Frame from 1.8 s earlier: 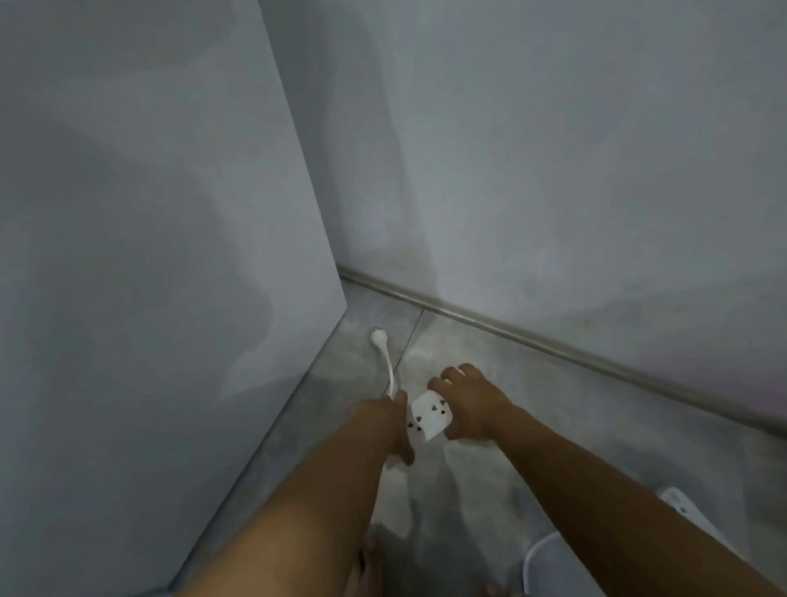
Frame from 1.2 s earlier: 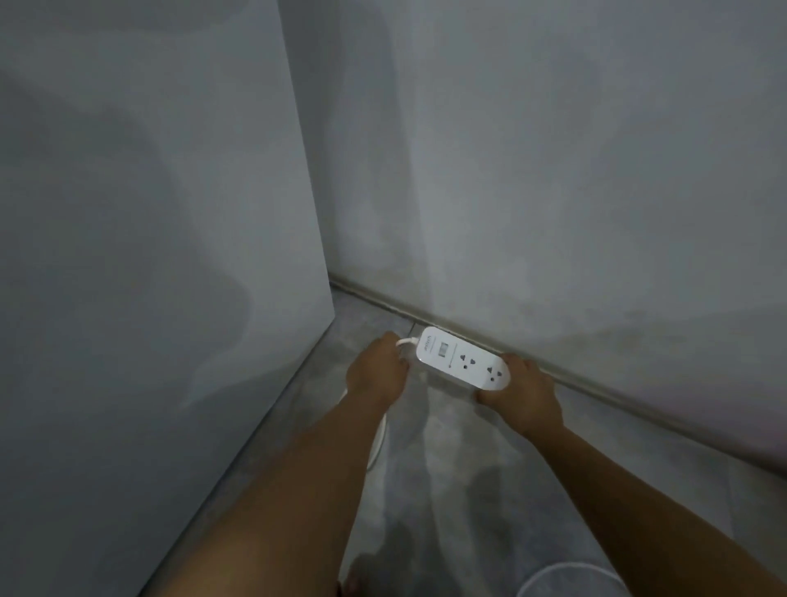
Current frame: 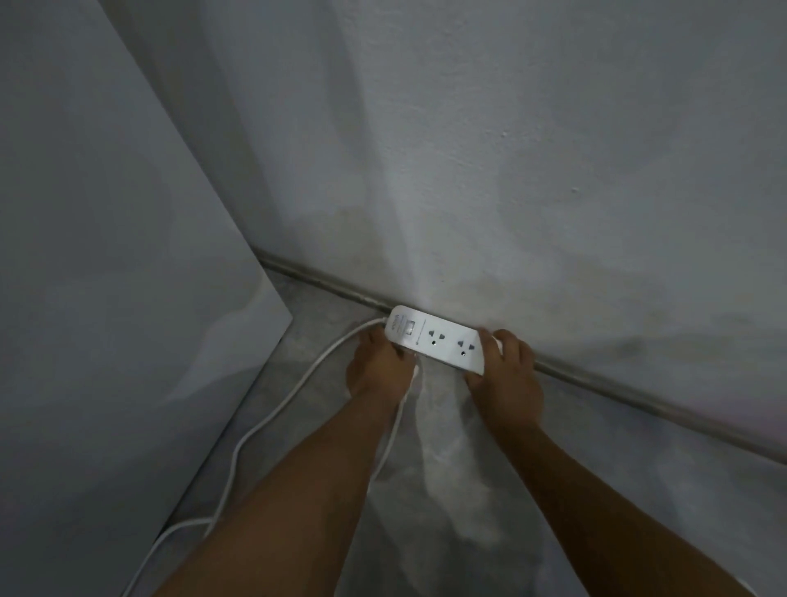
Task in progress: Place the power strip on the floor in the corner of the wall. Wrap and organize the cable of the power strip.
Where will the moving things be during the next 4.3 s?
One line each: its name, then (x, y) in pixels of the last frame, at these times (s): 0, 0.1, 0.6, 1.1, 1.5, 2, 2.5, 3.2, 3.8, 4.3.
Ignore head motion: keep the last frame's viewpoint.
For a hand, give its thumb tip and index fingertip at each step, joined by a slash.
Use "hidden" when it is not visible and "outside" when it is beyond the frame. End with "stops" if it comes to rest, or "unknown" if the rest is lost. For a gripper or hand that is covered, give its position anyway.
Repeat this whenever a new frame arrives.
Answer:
white power cable with plug: (252, 433) (252, 433) (252, 433) (252, 433) (360, 491) (364, 461) (420, 539) (339, 271) outside (450, 344)
left hand: (406, 349)/(385, 332) (415, 350)/(393, 319) (403, 347)/(397, 327) (384, 394)/(382, 371) (353, 496)/(330, 470) (275, 542)/(286, 512) outside (309, 418)/(326, 468) outside/(434, 554) (412, 389)/(416, 421)
right hand: (470, 372)/(482, 334) (470, 370)/(484, 333) (476, 368)/(478, 347) (445, 423)/(447, 433) (400, 423)/(410, 427) (492, 360)/(481, 383) unknown

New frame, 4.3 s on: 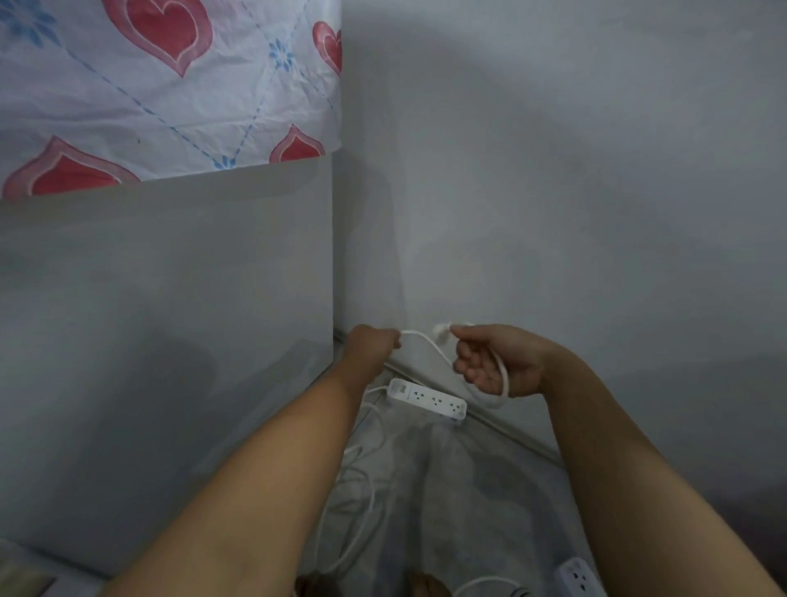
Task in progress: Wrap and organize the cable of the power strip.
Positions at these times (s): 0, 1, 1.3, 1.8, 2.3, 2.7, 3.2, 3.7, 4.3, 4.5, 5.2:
white power cable with plug: (412, 334) (439, 366) (405, 381) (399, 378) (400, 399) (399, 398) (408, 411) (399, 375) (422, 357) (420, 385) (396, 348)
left hand: (398, 338)/(398, 351) (423, 377)/(433, 378) (374, 416)/(360, 412) (341, 404)/(316, 392) (353, 430)/(341, 429) (381, 434)/(341, 451) (388, 447)/(406, 438) (387, 401)/(392, 408) (399, 331)/(403, 335) (410, 325)/(416, 330) (329, 395)/(334, 378)
right hand: (448, 333)/(466, 354) (468, 292)/(470, 319) (510, 282)/(523, 315) (566, 316)/(564, 330) (549, 290)/(551, 308) (519, 269)/(522, 289) (518, 269)/(519, 286) (534, 263)/(542, 287) (447, 326)/(436, 342) (422, 341)/(420, 349) (475, 310)/(471, 306)

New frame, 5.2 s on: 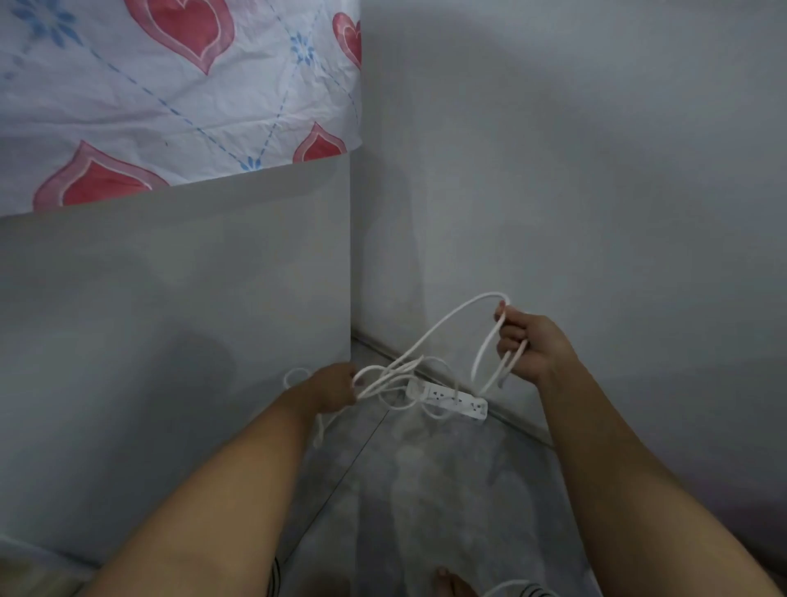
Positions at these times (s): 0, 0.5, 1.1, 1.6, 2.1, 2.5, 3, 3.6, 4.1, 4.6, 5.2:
white power cable with plug: (418, 351) (444, 348) (469, 332) (464, 328) (498, 411) (531, 352) (457, 331) (470, 365) (502, 353) (454, 367) (444, 352)
left hand: (352, 399)/(356, 382) (349, 417)/(338, 408) (444, 347)/(426, 322) (452, 327)/(452, 356) (437, 454)/(415, 459) (439, 386)/(405, 381) (449, 335)/(465, 322) (438, 414)/(440, 419) (443, 398)/(442, 404) (420, 334)/(418, 332) (439, 351)/(435, 338)
right hand: (502, 311)/(499, 308) (599, 246)/(603, 238) (488, 287)/(480, 286) (492, 350)/(486, 351) (601, 275)/(602, 272) (550, 269)/(545, 280) (483, 330)/(476, 340) (536, 267)/(562, 304) (554, 255)/(590, 289) (480, 362)/(489, 385) (453, 358)/(464, 347)

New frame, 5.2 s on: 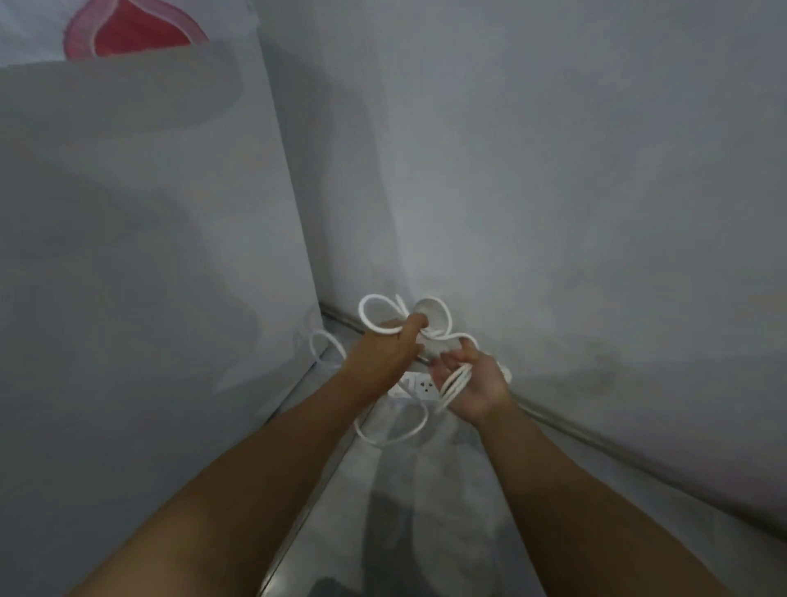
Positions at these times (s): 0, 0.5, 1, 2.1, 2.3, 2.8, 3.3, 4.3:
white power cable with plug: (430, 345) (440, 332) (438, 341) (500, 327) (523, 308) (413, 403) (404, 401) (406, 403)
left hand: (424, 345)/(419, 326) (334, 380)/(339, 377) (379, 428)/(372, 418) (390, 368)/(402, 356) (382, 339)/(389, 308) (402, 361)/(394, 353) (375, 374)/(373, 367) (358, 327)/(357, 345)
right hand: (443, 353)/(456, 337) (565, 279)/(580, 302) (511, 260)/(532, 291) (551, 231)/(590, 266) (572, 207)/(605, 246) (416, 376)/(414, 366) (390, 375)/(403, 388) (424, 398)/(431, 406)

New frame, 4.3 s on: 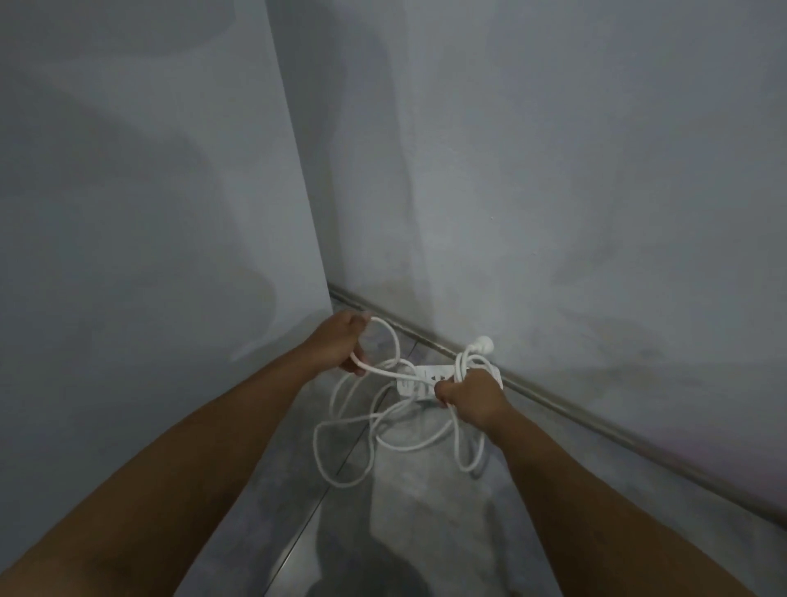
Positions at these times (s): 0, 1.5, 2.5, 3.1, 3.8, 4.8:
white power strip: (443, 379) (443, 379) (443, 379) (443, 379) (443, 379) (409, 350)
white power cable with plug: (418, 398) (430, 402) (406, 355) (476, 313) (506, 376) (443, 391)
left hand: (366, 313)/(365, 332) (387, 367)/(364, 399) (363, 335)/(369, 333) (389, 376)/(384, 345) (384, 382)/(391, 366) (406, 385)/(407, 372)
right hand: (438, 392)/(446, 402) (445, 360)/(464, 377) (455, 294)/(463, 310) (526, 261)/(538, 292) (509, 368)/(526, 388) (422, 383)/(429, 389)

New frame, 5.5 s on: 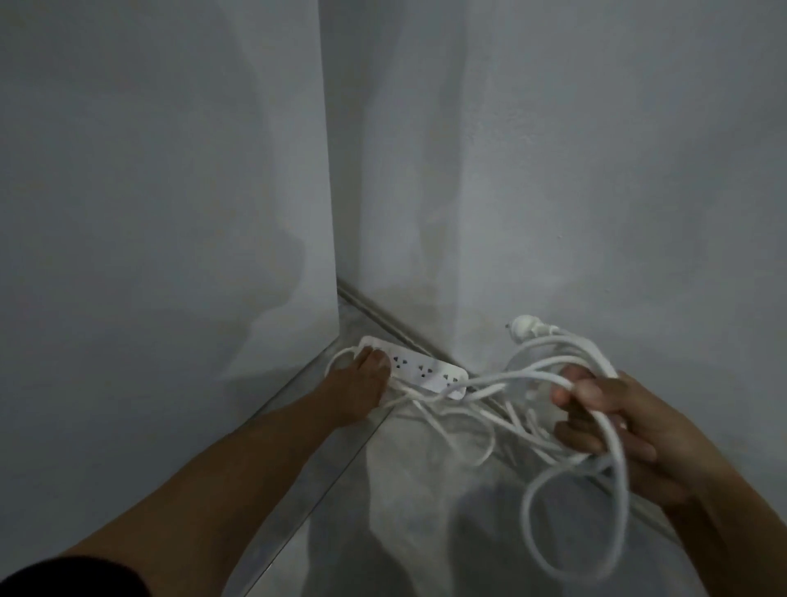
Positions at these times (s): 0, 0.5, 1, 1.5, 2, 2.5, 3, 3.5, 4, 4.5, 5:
white power strip: (413, 367) (410, 373) (410, 376) (410, 376) (410, 376) (403, 388) (388, 371) (443, 424) (449, 405) (451, 401) (449, 395)
white power cable with plug: (559, 418) (537, 411) (548, 432) (589, 430) (468, 477) (476, 426) (495, 430) (527, 433) (548, 400) (558, 378) (509, 464)
left hand: (376, 383)/(377, 372) (405, 430)/(433, 405) (443, 451)/(454, 447) (449, 422)/(438, 435) (475, 408)/(452, 409) (424, 461)/(412, 420) (372, 446)/(390, 395) (393, 433)/(420, 402) (404, 399)/(407, 368) (407, 404)/(402, 372) (418, 373)/(394, 388)
right hand: (568, 381)/(541, 395) (516, 426)/(521, 431) (521, 381)/(515, 391) (582, 359)/(586, 390) (455, 439)/(442, 458) (519, 376)/(530, 404) (533, 369)/(490, 384) (506, 419)/(479, 371) (585, 357)/(536, 311) (619, 310)/(613, 342) (454, 463)/(456, 462)

